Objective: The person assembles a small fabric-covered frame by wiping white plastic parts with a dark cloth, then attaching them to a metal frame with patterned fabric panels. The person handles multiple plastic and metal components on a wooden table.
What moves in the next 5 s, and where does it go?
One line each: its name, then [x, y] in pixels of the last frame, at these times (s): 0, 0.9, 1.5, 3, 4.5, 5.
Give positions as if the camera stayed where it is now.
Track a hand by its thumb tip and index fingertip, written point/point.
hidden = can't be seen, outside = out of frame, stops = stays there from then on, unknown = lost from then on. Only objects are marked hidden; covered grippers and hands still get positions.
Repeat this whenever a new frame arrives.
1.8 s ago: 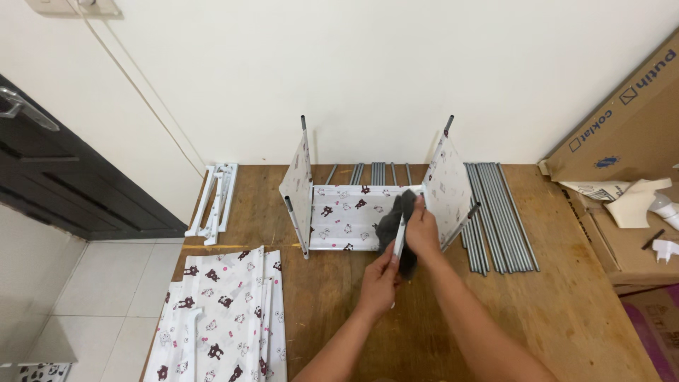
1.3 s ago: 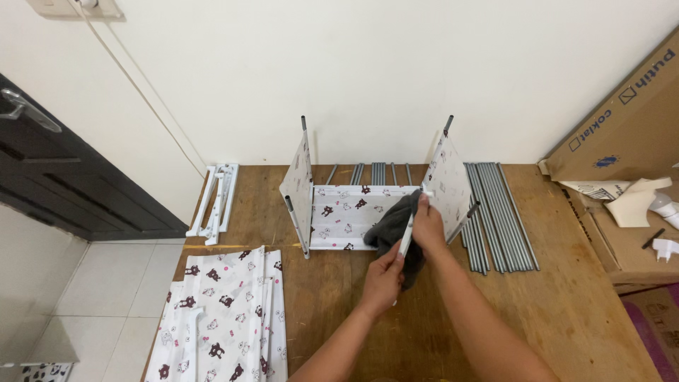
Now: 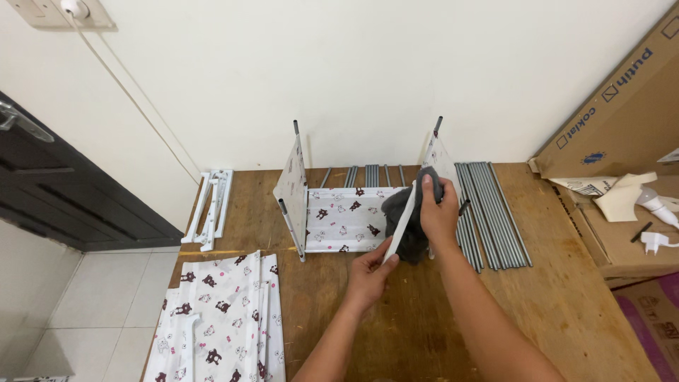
dark cloth: [408, 218] [393, 270] [403, 268] [414, 254] [406, 250] [395, 264]
white plastic connector bar: [402, 225] [387, 238] [392, 247] [403, 245] [398, 221] [389, 227]
left hand: [395, 257]/[393, 241] [373, 241]/[386, 251] [374, 230]/[393, 248] [396, 232]/[403, 232] [390, 239]/[399, 258] [383, 240]/[390, 263]
right hand: [427, 180]/[429, 183] [379, 244]/[387, 249] [389, 227]/[397, 235] [397, 212]/[409, 217] [398, 204]/[398, 224] [391, 215]/[389, 236]

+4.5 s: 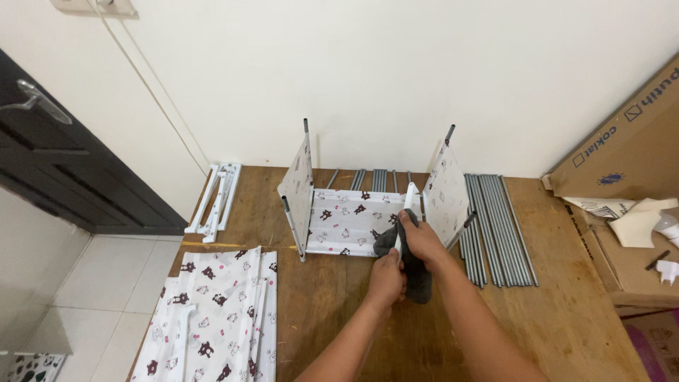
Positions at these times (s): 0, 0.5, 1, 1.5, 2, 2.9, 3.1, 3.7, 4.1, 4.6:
dark cloth: [410, 260] [398, 273] [399, 285] [399, 289] [402, 303] [380, 295] [380, 300] [401, 243] [399, 266] [402, 282]
white plastic connector bar: [403, 230] [394, 236] [402, 249] [394, 254] [399, 227] [375, 202] [369, 212] [407, 259] [395, 252] [383, 241]
left hand: [394, 248]/[402, 268] [387, 248]/[393, 272] [393, 254]/[399, 278] [390, 231]/[404, 236] [389, 225]/[409, 239] [368, 212]/[383, 233] [360, 211]/[374, 233] [405, 258]/[408, 241] [391, 246]/[395, 231] [380, 241]/[384, 228]
right hand: [405, 213]/[403, 233] [397, 223]/[394, 244] [400, 234]/[399, 252] [393, 240]/[388, 253] [395, 248]/[397, 263] [392, 253]/[389, 250] [409, 247]/[396, 255] [433, 207]/[417, 219] [404, 220]/[401, 236] [402, 236]/[408, 240]

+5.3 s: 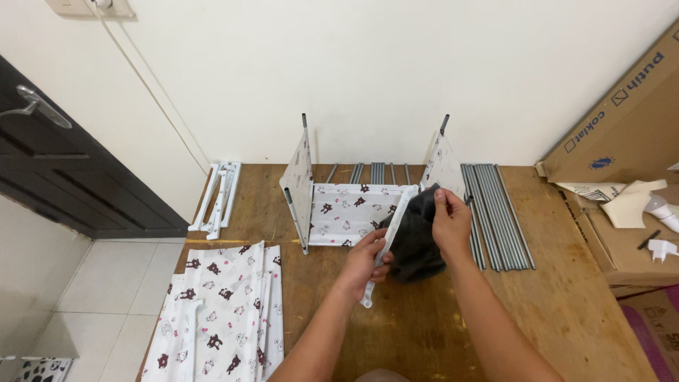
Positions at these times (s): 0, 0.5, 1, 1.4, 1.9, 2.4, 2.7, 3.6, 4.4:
dark cloth: [416, 240] [416, 241] [408, 261] [408, 268] [405, 271] [405, 279] [402, 277] [394, 285] [397, 291]
white plastic connector bar: [386, 244] [385, 248] [389, 252] [391, 247] [390, 247] [393, 246] [392, 248] [389, 239] [385, 225]
left hand: [381, 241]/[391, 232] [382, 246]/[392, 232] [388, 246]/[398, 233] [388, 242]/[397, 230] [386, 239]/[394, 230] [387, 246]/[395, 236] [384, 245]/[395, 236] [386, 235]/[396, 224] [376, 224]/[392, 225]
right hand: [435, 192]/[431, 191] [418, 193]/[421, 192] [413, 213]/[414, 222] [405, 221]/[407, 227] [401, 231]/[401, 238] [404, 233]/[402, 239] [400, 234]/[401, 242] [396, 241]/[398, 247] [381, 251]/[391, 255]

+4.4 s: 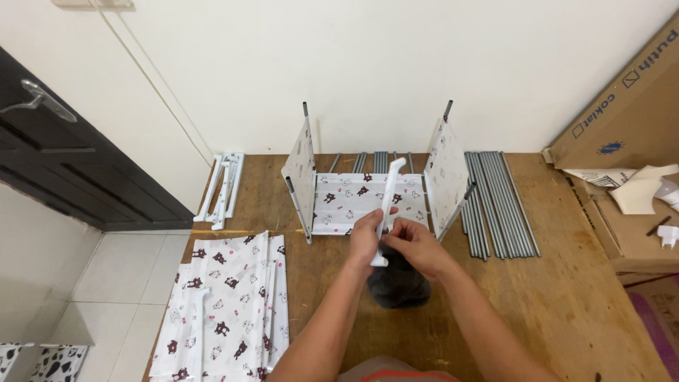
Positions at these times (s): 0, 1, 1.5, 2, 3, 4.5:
dark cloth: [398, 278] [408, 242] [392, 270] [383, 288] [382, 295] [386, 269]
white plastic connector bar: [385, 212] [390, 227] [392, 231] [372, 222] [370, 216] [282, 140]
left hand: [376, 212]/[393, 212] [382, 227]/[398, 216] [385, 232]/[395, 234] [368, 218]/[385, 236] [374, 209]/[370, 208] [280, 96]/[291, 82]
right hand: [382, 239]/[392, 242] [414, 187]/[415, 199] [399, 207]/[400, 218] [383, 241]/[379, 254] [387, 276]/[398, 245] [283, 192]/[287, 182]

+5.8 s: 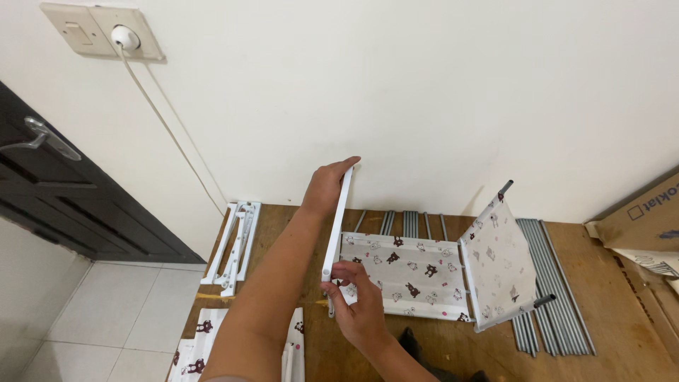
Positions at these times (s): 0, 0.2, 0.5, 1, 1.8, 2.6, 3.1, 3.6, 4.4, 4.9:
white plastic connector bar: [338, 221] [338, 220] [335, 217] [333, 221] [331, 223] [340, 216] [341, 219] [340, 205] [337, 213] [337, 213]
left hand: [348, 179]/[359, 157] [329, 188]/[332, 146] [317, 238]/[334, 245] [323, 248]/[329, 244] [318, 185]/[318, 188] [350, 160]/[354, 164] [349, 166]/[349, 169] [340, 187]/[334, 195] [272, 279]/[262, 279] [229, 299]/[228, 294]
right hand: [325, 283]/[336, 268] [326, 282]/[339, 266] [329, 281]/[335, 263] [328, 288]/[340, 265] [334, 274]/[347, 254] [330, 266]/[332, 288] [333, 270]/[341, 294] [329, 267]/[349, 249] [257, 296]/[254, 282] [242, 300]/[242, 289]

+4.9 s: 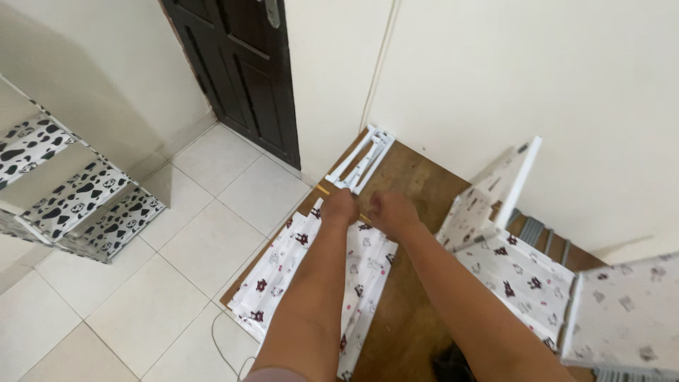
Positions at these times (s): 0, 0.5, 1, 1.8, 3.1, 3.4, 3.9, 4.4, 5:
dark cloth: [451, 366] [451, 366] [451, 366] [451, 366] [451, 366] outside [488, 379] [527, 374] [536, 347]
white plastic connector bar: [363, 168] [365, 169] [367, 168] [380, 169] [539, 289] [493, 311] [507, 320] [557, 333] [582, 360]
left hand: [354, 206]/[352, 201] [352, 201]/[348, 194] [352, 203]/[354, 193] [360, 205]/[356, 194] [539, 328]/[544, 335] [491, 338]/[496, 344] [506, 334]/[511, 339] [555, 345]/[568, 349] outside/[592, 367]
right hand: [373, 214]/[375, 205] [355, 195]/[355, 201] [356, 197]/[356, 203] [361, 191]/[360, 204] [538, 361]/[523, 347] outside outside outside [640, 356]/outside

